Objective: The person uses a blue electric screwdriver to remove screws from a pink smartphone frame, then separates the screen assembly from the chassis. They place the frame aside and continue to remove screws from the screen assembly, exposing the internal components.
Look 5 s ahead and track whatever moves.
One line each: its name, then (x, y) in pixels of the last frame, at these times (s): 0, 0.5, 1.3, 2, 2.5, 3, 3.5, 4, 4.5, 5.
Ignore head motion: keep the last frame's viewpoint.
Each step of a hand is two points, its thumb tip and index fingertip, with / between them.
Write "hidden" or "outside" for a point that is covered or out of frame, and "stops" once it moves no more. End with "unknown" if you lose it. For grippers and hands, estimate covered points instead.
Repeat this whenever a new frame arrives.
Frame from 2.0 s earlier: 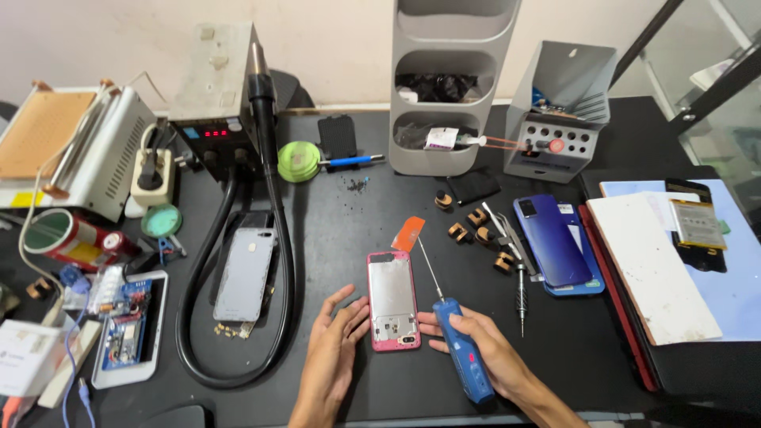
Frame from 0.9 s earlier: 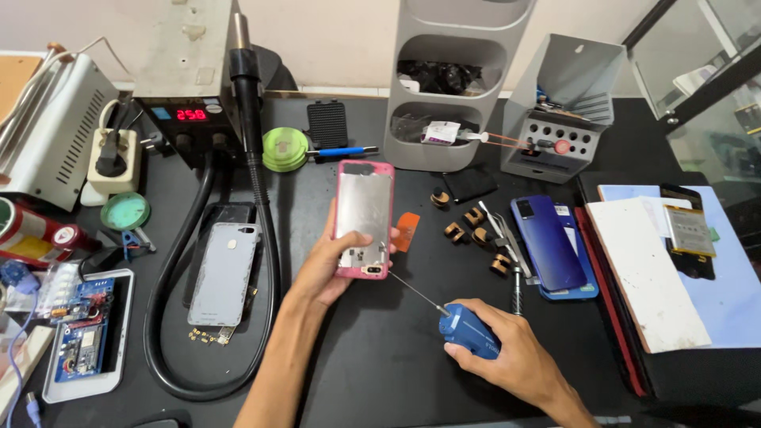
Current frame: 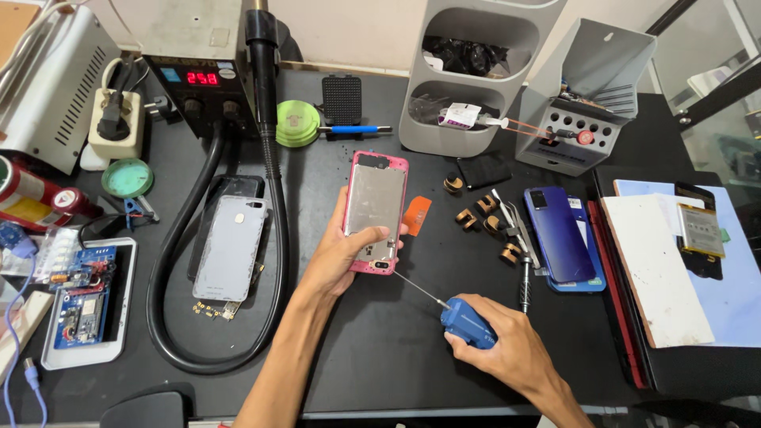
blue electric screwdriver: (467, 323) (465, 325) (463, 326) (505, 297) (494, 303) (485, 311) (476, 323) (474, 324) (482, 298) (452, 312)
pink smartphone frame: (375, 213) (372, 215) (373, 217) (393, 269) (386, 265) (382, 261) (379, 255) (378, 254) (399, 277) (397, 267)
left hand: (385, 232)/(375, 188) (384, 232)/(375, 188) (384, 233)/(375, 190) (408, 264)/(415, 236) (404, 256)/(407, 224) (399, 251)/(401, 225) (395, 242)/(395, 219) (394, 242)/(396, 217) (402, 250)/(421, 242) (420, 245)/(421, 219)
right hand: (450, 339)/(457, 299) (450, 341)/(456, 305) (448, 343)/(451, 304) (487, 310)/(500, 276) (478, 319)/(488, 279) (470, 328)/(479, 287) (462, 341)/(465, 299) (459, 343)/(462, 300) (463, 308)/(476, 282) (436, 312)/(442, 302)

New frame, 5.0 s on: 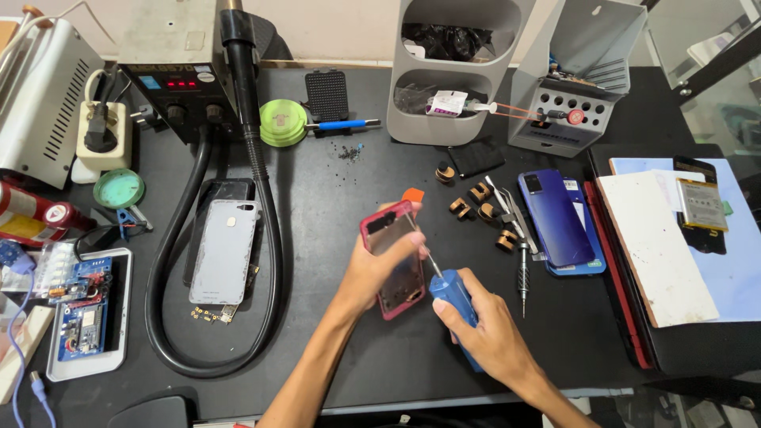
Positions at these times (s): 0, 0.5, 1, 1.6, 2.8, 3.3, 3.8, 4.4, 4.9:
blue electric screwdriver: (453, 302) (432, 313) (444, 305) (440, 308) (487, 278) (494, 283) stops
pink smartphone frame: (395, 260) (403, 265) (400, 264) (397, 265) (368, 262) (370, 259) (379, 250) (405, 249) (414, 255)
left hand: (417, 237)/(417, 211) (430, 246)/(430, 221) (427, 242)/(427, 220) (425, 241)/(425, 220) (373, 214)/(372, 216) (382, 202)/(390, 205) (375, 223)/(376, 196) (409, 249)/(375, 194) (418, 261)/(388, 204)
right hand: (437, 303)/(443, 293) (414, 322)/(421, 303) (426, 308)/(436, 297) (422, 315)/(431, 298) (458, 285)/(489, 240) (424, 311)/(414, 287) (403, 286)/(385, 289) (425, 301)/(411, 253) (419, 317)/(408, 258)

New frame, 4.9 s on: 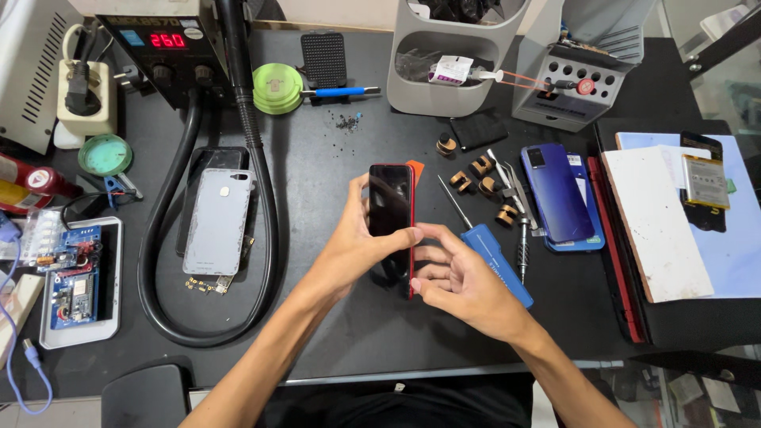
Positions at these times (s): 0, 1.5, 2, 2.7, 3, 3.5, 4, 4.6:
pink smartphone frame: (411, 229) (418, 224) (426, 231) (428, 206) (425, 216) (456, 249) (374, 235) (421, 200)
black phone screen assembly: (390, 224) (392, 224) (399, 234) (416, 234) (404, 234) (429, 257) (400, 263) (409, 222)
left hand: (415, 235)/(385, 178) (412, 223)/(385, 174) (414, 229)/(394, 178) (438, 261)/(403, 192) (411, 265)/(408, 194) (425, 293)/(436, 205) (399, 295)/(450, 222) (372, 236)/(410, 168)
right hand: (415, 291)/(406, 233) (419, 270)/(413, 233) (421, 259)/(414, 251) (455, 225)/(442, 209) (451, 243)/(439, 232) (458, 243)/(441, 222) (452, 254)/(450, 257) (438, 247)/(431, 223)

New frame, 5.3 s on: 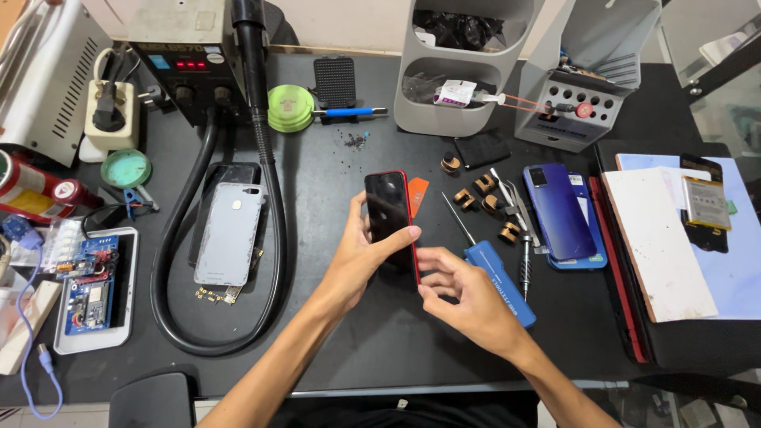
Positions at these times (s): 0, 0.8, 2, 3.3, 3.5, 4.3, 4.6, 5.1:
pink smartphone frame: (411, 229) (451, 275) (394, 231) (387, 234) (372, 239) (412, 241) (427, 249) (429, 246)
black phone screen assembly: (390, 224) (429, 272) hidden (373, 242) (379, 246) (409, 266) (413, 269) (416, 268)
left hand: (412, 231)/(383, 189) (435, 258)/(426, 218) (401, 247)/(373, 167) (366, 228)/(401, 202) (349, 204)/(406, 214) (393, 299)/(436, 231) (394, 291)/(426, 228) (401, 301)/(433, 226)
right hand: (419, 294)/(410, 258) (459, 251)/(458, 215) (409, 300)/(406, 252) (411, 293)/(411, 248) (413, 302)/(404, 270) (465, 262)/(447, 243) (466, 267)/(450, 248) (471, 261)/(457, 248)

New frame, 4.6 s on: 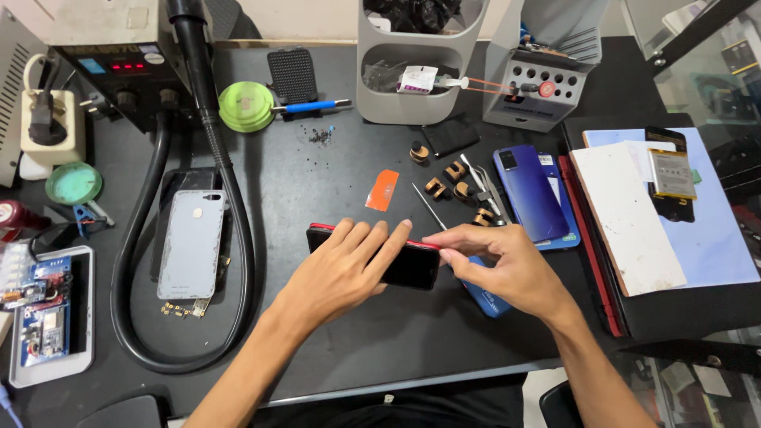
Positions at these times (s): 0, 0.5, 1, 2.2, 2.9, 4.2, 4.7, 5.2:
blue electric screwdriver: (483, 291) (483, 291) (483, 291) (483, 291) (483, 291) (483, 291) (483, 291) (453, 240)
pink smartphone frame: (404, 243) (407, 239) (358, 227) (402, 206) stops
black phone screen assembly: (392, 264) (396, 262) (345, 232) (312, 218) (346, 311) (350, 249) (346, 265) (341, 268)
left hand: (377, 287)/(401, 221) (383, 296)/(409, 218) (346, 211)/(361, 197) (314, 203)/(329, 170) (339, 291)/(369, 286) (314, 234)/(349, 218) (353, 257)/(354, 231) (355, 265)/(352, 228)
right hand: (445, 257)/(428, 239) (450, 250)/(435, 238) (394, 296)/(398, 235) (415, 251)/(419, 205) (422, 285)/(408, 272) (389, 297)/(383, 270) (456, 251)/(488, 208) (461, 252)/(484, 224)

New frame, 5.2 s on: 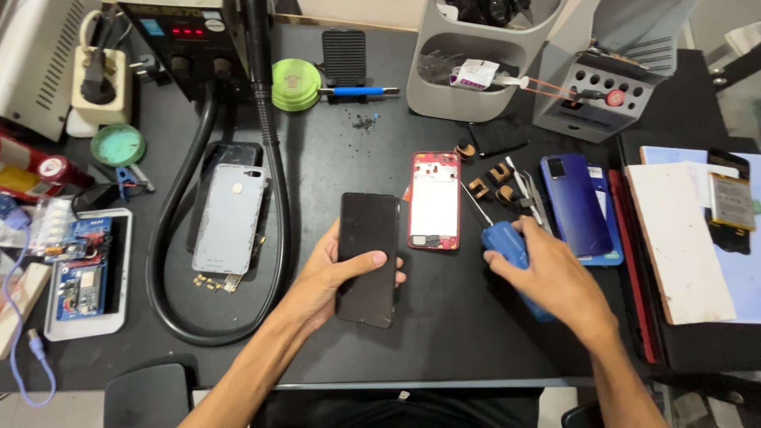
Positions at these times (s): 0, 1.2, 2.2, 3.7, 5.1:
blue electric screwdriver: (508, 250) (477, 301) (468, 315) (471, 308) (467, 313)
black phone screen assembly: (366, 259) (357, 276) stops
left hand: (382, 258)/(381, 220) (380, 261)/(380, 248) stops
right hand: (487, 257)/(513, 231) (459, 311)/(468, 270) (454, 326)/(456, 282) stops

